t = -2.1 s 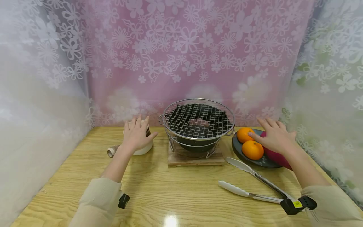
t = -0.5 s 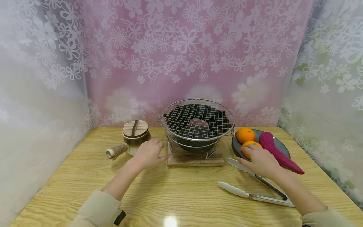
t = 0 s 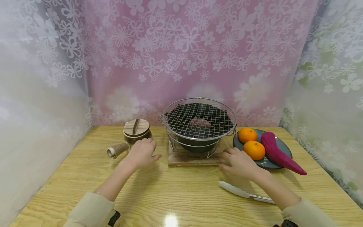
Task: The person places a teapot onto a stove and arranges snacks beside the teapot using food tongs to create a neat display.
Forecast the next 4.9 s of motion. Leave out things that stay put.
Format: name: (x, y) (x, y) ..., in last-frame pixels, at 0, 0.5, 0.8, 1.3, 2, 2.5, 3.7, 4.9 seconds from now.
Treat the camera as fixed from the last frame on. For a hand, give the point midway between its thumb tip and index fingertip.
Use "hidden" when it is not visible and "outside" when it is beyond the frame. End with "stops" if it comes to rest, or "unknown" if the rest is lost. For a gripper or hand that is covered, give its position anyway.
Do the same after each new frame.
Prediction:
left hand: (161, 154) (151, 149) (142, 147) (130, 146) (125, 149) (127, 147) (128, 147) (124, 149)

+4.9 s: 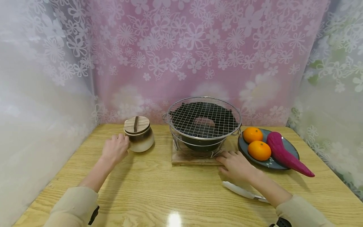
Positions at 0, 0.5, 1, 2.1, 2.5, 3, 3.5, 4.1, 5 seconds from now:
ceramic teapot with wooden lid: (139, 134) (139, 131) (140, 127) (142, 119) (143, 113) (143, 108) (147, 103) (152, 94) (173, 93)
left hand: (128, 147) (128, 144) (130, 139) (130, 131) (131, 125) (133, 121) (137, 117) (142, 109) (162, 106)

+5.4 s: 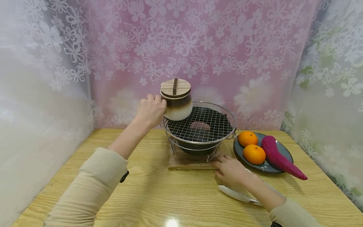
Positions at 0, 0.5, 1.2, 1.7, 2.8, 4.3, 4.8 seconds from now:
ceramic teapot with wooden lid: (176, 100) (180, 101) (183, 102) stops
left hand: (165, 109) (168, 110) (172, 111) (173, 108) (174, 109) (172, 145) (171, 159)

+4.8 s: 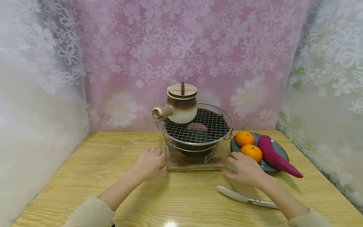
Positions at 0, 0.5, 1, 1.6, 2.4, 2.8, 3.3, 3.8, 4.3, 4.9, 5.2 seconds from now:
metal food tongs with white tips: (251, 201) (251, 201) (251, 201) (251, 200) (251, 200) (252, 200) (252, 196) (257, 192) (258, 185) (261, 178) (263, 177)
left hand: (168, 161) (175, 168) (177, 170) stops
right hand: (227, 169) (242, 173) (251, 184) (255, 189) (254, 192) (254, 192) (256, 189) (259, 185) (262, 179) (264, 172) (268, 171)

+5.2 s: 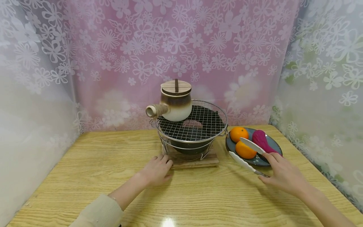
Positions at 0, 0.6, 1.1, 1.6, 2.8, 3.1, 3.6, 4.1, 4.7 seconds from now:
metal food tongs with white tips: (258, 172) (263, 166) (264, 168) (265, 168) (266, 167) (266, 167) (268, 164) (270, 159) (272, 156)
orange: (246, 149) (246, 149) (246, 149) (246, 149) (247, 149) (248, 149) (248, 145) (250, 139) (251, 136)
right hand: (263, 166) (270, 161) (271, 163) (273, 160) (273, 159) (274, 159) (276, 156) (277, 150) (279, 148)

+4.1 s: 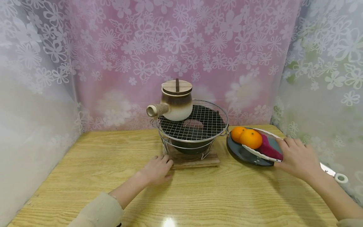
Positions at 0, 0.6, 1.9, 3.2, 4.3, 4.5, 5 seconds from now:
metal food tongs with white tips: (271, 159) (273, 156) (277, 149) (274, 144) (254, 140) (250, 139) (238, 139)
orange: (251, 139) (252, 136) (254, 126) (247, 119) (225, 116) (220, 116) (208, 117)
right hand: (278, 151) (280, 148) (286, 142) (282, 134) (262, 129) (258, 127) (244, 127)

